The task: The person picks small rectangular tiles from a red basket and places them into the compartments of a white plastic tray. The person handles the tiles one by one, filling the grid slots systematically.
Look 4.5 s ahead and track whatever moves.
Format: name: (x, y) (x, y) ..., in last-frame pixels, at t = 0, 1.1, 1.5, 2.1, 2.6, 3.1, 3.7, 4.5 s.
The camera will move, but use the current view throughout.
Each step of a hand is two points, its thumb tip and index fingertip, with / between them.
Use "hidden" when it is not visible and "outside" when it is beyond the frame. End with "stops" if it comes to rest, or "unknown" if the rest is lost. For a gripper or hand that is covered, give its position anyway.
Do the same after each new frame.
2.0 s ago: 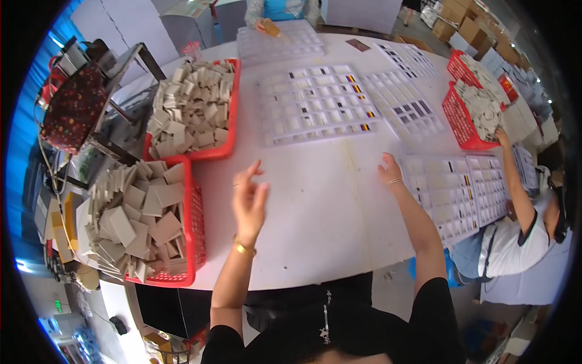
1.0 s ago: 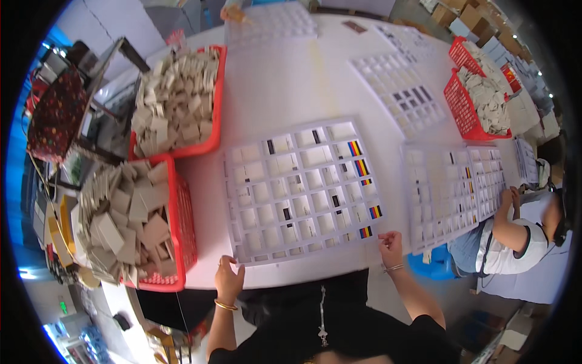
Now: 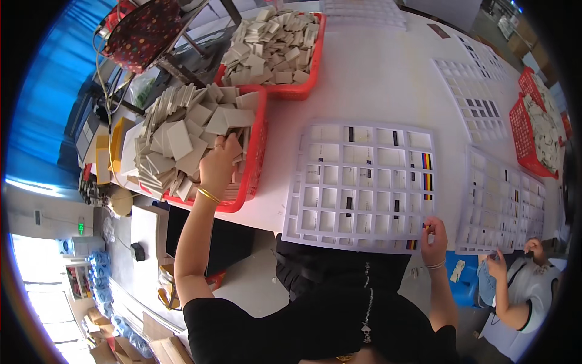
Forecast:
large beige rectangular tile: hidden hidden (343, 221) (370, 134) (359, 143) stops
large beige rectangular tile: hidden hidden (327, 231) (279, 179) (295, 171) (301, 168) (367, 160) (361, 161)
left hand: (232, 167)/(231, 136) (198, 150)/(185, 130) (319, 234)/(327, 212) (293, 181)/(279, 173) (309, 177)/(296, 172) (315, 173)/(301, 161) (311, 186)/(301, 169) (311, 172)/(303, 157)
right hand: (427, 230)/(429, 220) (415, 233)/(416, 223) (359, 229)/(361, 211) (381, 133)/(385, 127) (372, 142)/(374, 135) (366, 148)/(370, 141) (378, 160)/(378, 153) (364, 173)/(357, 167)

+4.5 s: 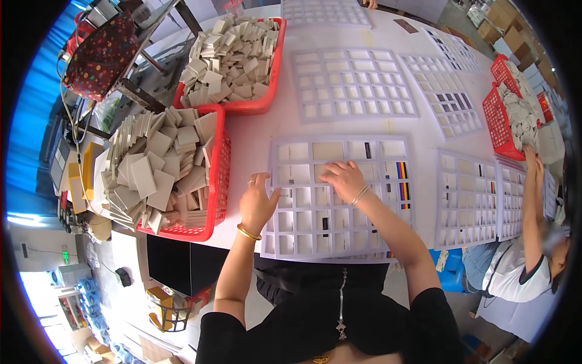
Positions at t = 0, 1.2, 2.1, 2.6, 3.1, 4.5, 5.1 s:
bunch of small beige tiles: hidden hidden (303, 185) (316, 250) (312, 256) (316, 248) (310, 244)
small beige tile: hidden hidden hidden (330, 237) (324, 198) stops
left hand: (278, 189)/(268, 175) (234, 75)/(227, 63) (291, 169)/(305, 166) (317, 238)/(322, 236) (310, 244)/(316, 239) (314, 229)/(321, 227) (308, 225)/(313, 222)
right hand: (333, 182)/(325, 178) (326, 191)/(325, 186) (325, 186)/(322, 181) (339, 232)/(339, 222) (328, 190)/(327, 186) (332, 204)/(326, 196) (345, 201)/(347, 190)

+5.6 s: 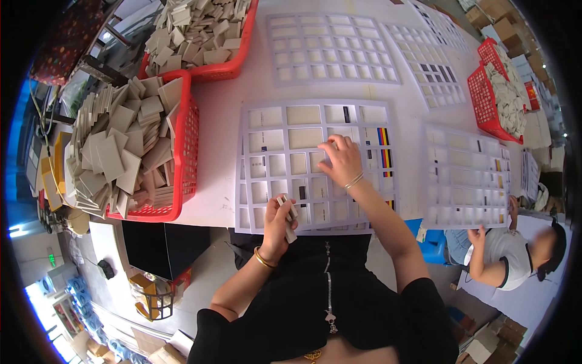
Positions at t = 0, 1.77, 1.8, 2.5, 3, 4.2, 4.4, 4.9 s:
white plastic grid tray: (316, 164) (316, 164) (316, 164) (316, 164) (316, 164) (440, 181) (442, 188) (445, 186)
left hand: (286, 201)/(287, 196) (288, 209)/(277, 192) (280, 206)/(271, 191) (248, 200)/(242, 189) (246, 198)/(241, 186) (392, 211)/(395, 188) (373, 228)/(375, 219) (154, 161)/(146, 155)
right hand: (323, 161)/(323, 152) (324, 183)/(324, 174) (328, 179)/(328, 170) (326, 190)/(323, 185) (326, 199)/(323, 192) (493, 204)/(501, 211) (470, 192)/(482, 189) (394, 166)/(396, 154)

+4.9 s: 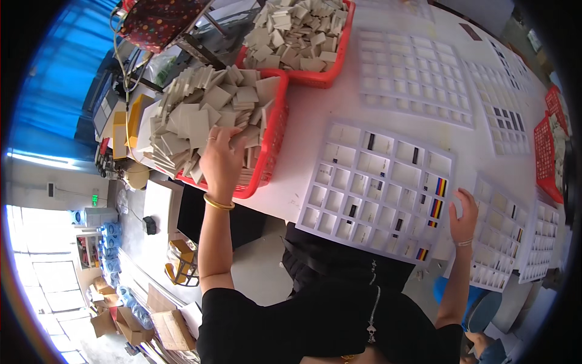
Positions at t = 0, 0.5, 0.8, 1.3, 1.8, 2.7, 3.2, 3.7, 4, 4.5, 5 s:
large beige rectangular tile: (199, 127) (201, 125) (202, 135) (217, 130) (291, 177) (347, 209) (346, 213) (345, 210) (344, 216) (394, 172) (397, 151)
large beige rectangular tile: hidden hidden hidden hidden (290, 179) (344, 206) (344, 210) (342, 206) (340, 213) (312, 192) (327, 194)
left hand: (243, 141)/(238, 134) (218, 137)/(188, 119) (210, 147)/(192, 128) (232, 160)/(216, 145) (288, 186)/(279, 179) (252, 239)/(248, 235) (302, 214)/(299, 217) (311, 225)/(310, 209) (321, 218)/(328, 220) (295, 187)/(303, 186) (308, 191)/(317, 192)
right hand: (454, 205)/(458, 194) (450, 220)/(454, 211) (444, 220)/(447, 211) (435, 221)/(438, 212) (386, 225)/(393, 209) (350, 213)/(353, 205) (351, 217)/(354, 205) (351, 216)/(359, 192) (351, 223)/(359, 202) (400, 177)/(408, 169) (409, 153)/(413, 145)

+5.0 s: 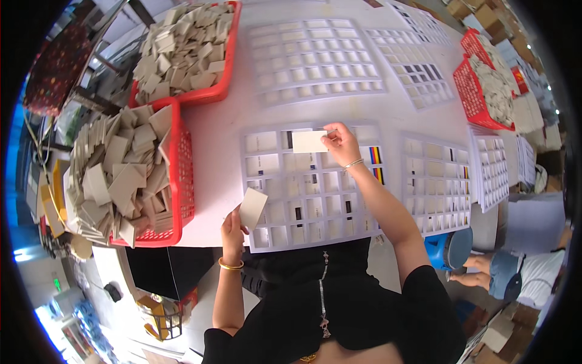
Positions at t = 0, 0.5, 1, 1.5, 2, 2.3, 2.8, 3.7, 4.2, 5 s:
large beige rectangular tile: (309, 141) (295, 138) stops
large beige rectangular tile: (253, 207) (252, 206) (258, 205) (303, 167) (310, 164) (296, 160) (293, 162) (299, 162) stops
left hand: (234, 211)/(243, 209) (235, 210)/(244, 205) (238, 210)/(245, 208) (237, 223)/(237, 230) (243, 234)/(232, 219) (258, 228)/(247, 209) (253, 226)/(245, 208) (231, 218)/(228, 212) (248, 215)/(236, 199) (250, 198)/(249, 196)
right hand: (322, 138)/(324, 129) (307, 134)/(310, 126) (274, 179)/(273, 168) (314, 166)/(317, 156) (320, 159)/(322, 152) (307, 154)/(309, 148) (300, 173)/(290, 165) (439, 75)/(449, 54) (389, 151)/(390, 136) (290, 194)/(285, 178)

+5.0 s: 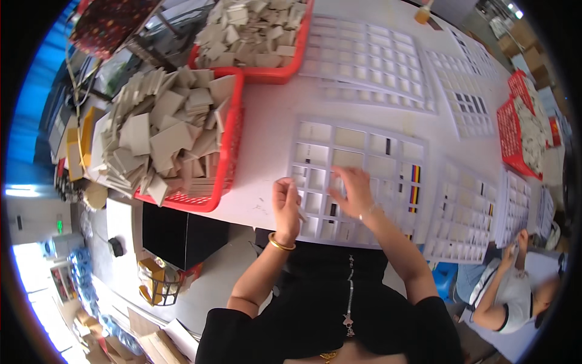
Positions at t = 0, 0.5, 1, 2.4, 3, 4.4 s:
small beige tile: (299, 209) (348, 178) (365, 193) (334, 185) (329, 187) (337, 183)
left hand: (293, 184)/(292, 181) (291, 156)/(293, 150) (280, 62)/(260, 62) (261, 50)/(258, 44) (275, 54)/(265, 50) (243, 189)/(237, 187)
right hand: (331, 189)/(331, 173) (353, 185)/(353, 178) (373, 199)/(375, 191) (334, 192)/(334, 187) (334, 195)/(333, 191) (361, 184)/(365, 176)

